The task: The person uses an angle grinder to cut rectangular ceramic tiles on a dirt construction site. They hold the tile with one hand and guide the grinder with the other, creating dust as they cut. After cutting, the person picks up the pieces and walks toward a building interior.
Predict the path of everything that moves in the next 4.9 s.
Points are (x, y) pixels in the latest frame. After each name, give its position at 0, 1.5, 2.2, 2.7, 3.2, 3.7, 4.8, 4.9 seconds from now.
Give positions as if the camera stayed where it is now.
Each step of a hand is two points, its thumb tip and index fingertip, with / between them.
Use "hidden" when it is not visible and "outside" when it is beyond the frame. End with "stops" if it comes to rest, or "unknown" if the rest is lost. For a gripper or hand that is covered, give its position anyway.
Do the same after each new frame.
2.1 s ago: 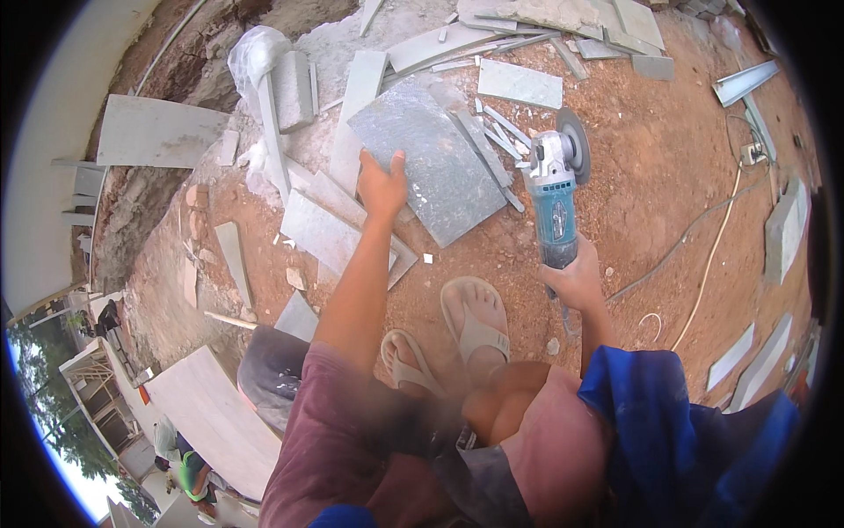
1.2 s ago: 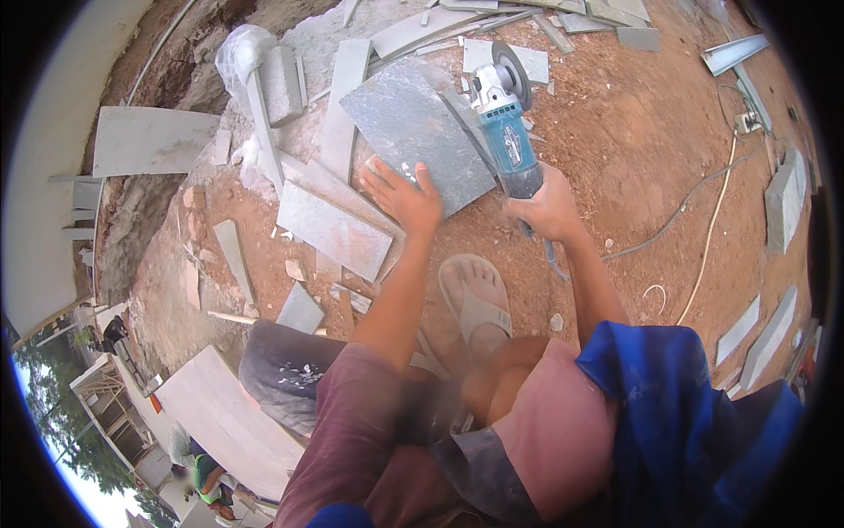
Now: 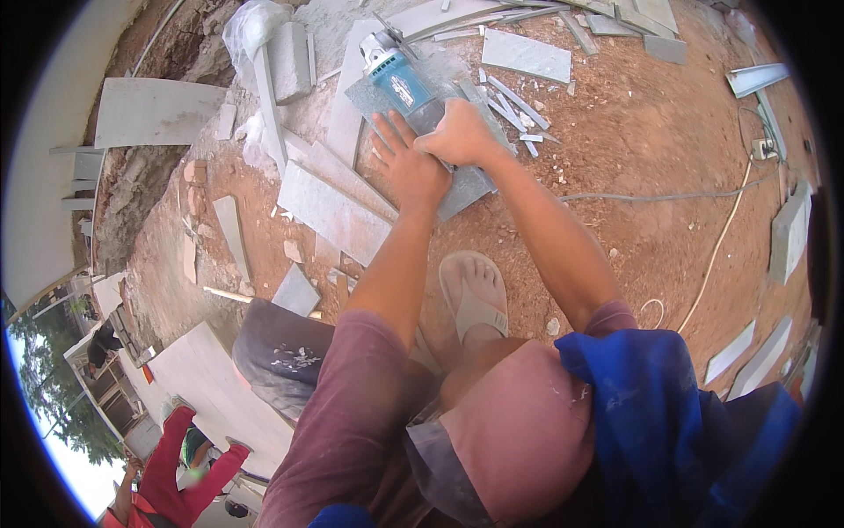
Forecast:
teal angle grinder: (400, 83) (400, 83) (400, 85) (405, 86) (407, 89) (411, 94) (422, 111) (424, 111)
right hand: (422, 143)/(447, 126) (422, 142)/(446, 128) (423, 147)/(448, 130) (428, 147)/(452, 135) (431, 150)/(453, 144) (435, 156)/(457, 148) (448, 173)/(470, 163) (447, 173)/(469, 165)

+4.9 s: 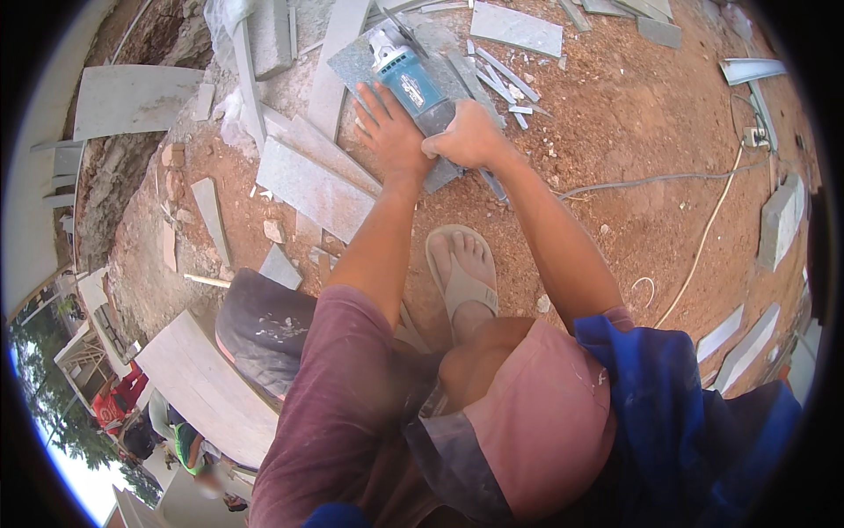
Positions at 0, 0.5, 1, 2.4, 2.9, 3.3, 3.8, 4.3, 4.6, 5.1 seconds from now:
teal angle grinder: (409, 81) (411, 86) (414, 93) (431, 111) (436, 116) (440, 121) (445, 128) (447, 130) (448, 134) (452, 141)
left hand: (437, 126)/(375, 84) (428, 120)/(373, 86) (409, 119)/(373, 85) (429, 123)/(373, 84) unknown
right hand: (433, 144)/(456, 137) (435, 148)/(458, 143) (439, 159)/(455, 142) (451, 175)/(474, 172) (454, 182)/(473, 176) (459, 187)/(476, 175) (465, 195)/(480, 187) (467, 199)/(479, 184) (466, 203)/(479, 190) (472, 209)/(488, 191)

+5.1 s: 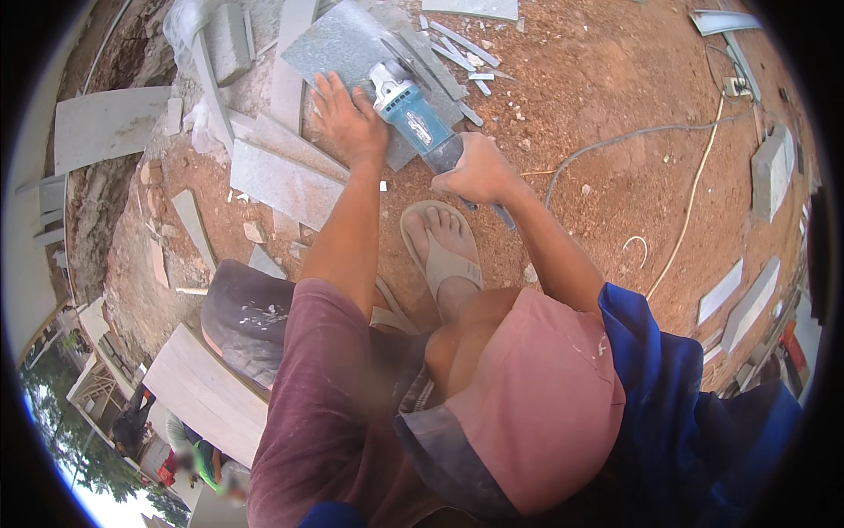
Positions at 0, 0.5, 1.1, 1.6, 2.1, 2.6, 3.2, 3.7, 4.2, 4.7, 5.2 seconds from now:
teal angle grinder: (414, 116) (419, 122) (429, 131) (434, 139) (437, 145) (445, 152) (449, 158) (454, 163) (457, 168) stops
right hand: (442, 182)/(458, 163) (446, 187)/(460, 170) (452, 197)/(468, 186) (458, 204)/(469, 188) (460, 209)/(473, 192) (468, 219)/(480, 204) (471, 225)/(481, 204) (476, 226)/(486, 210) (479, 229)/(487, 209) (478, 234)/(489, 210) (474, 228)/(483, 205)

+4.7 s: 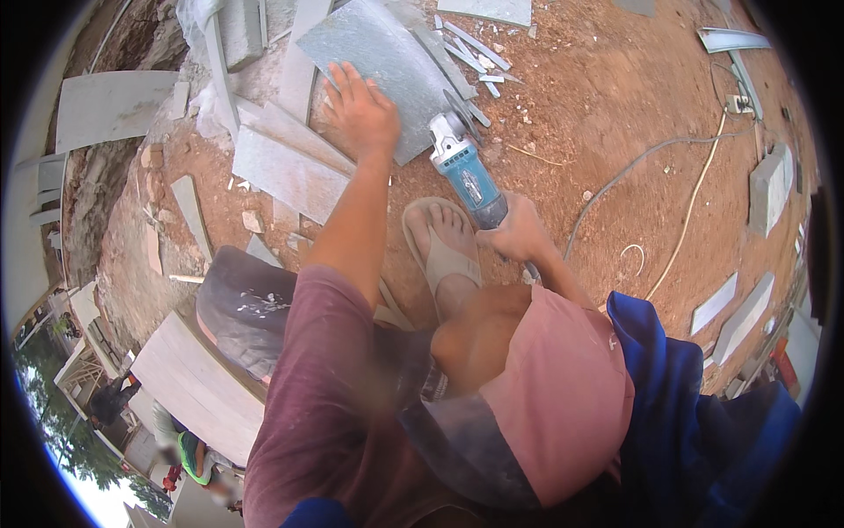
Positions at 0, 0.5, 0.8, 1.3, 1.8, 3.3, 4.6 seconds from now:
teal angle grinder: (464, 172) (462, 168) (460, 164) (453, 153) (450, 149) (431, 123) (421, 112)
right hand: (480, 233)/(490, 210) (476, 227)/(485, 205) (476, 224)/(486, 202) (471, 214)/(481, 193) (468, 209)/(477, 189) (449, 185)/(462, 166) (441, 173)/(453, 154)

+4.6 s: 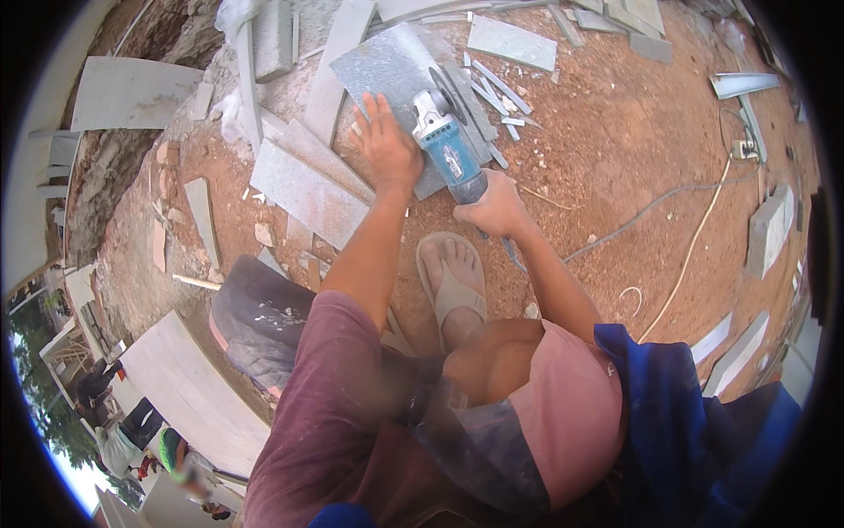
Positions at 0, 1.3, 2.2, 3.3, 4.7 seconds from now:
teal angle grinder: (446, 148) (442, 128) (435, 116) (432, 107) (425, 91)
right hand: (459, 209)/(472, 192) (452, 191)/(462, 171) (446, 178)/(457, 159) (446, 170)/(451, 156) (435, 154)/(440, 141)

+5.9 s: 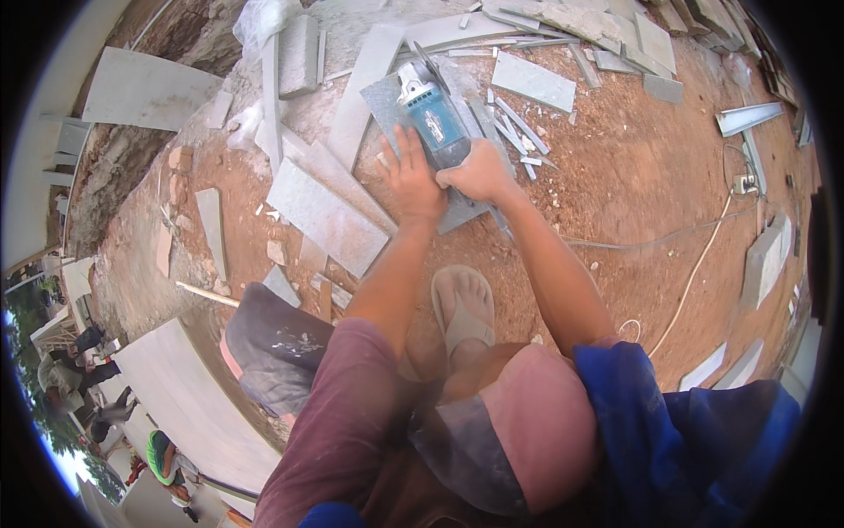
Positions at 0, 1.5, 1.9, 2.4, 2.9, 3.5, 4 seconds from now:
teal angle grinder: (433, 117) (411, 81) stops
left hand: (442, 166)/(409, 129) (421, 162)/(408, 131) stops
right hand: (446, 179)/(462, 165) (419, 139)/(443, 136) (419, 140)/(442, 137) (416, 134)/(437, 131) (421, 140)/(441, 137) stops

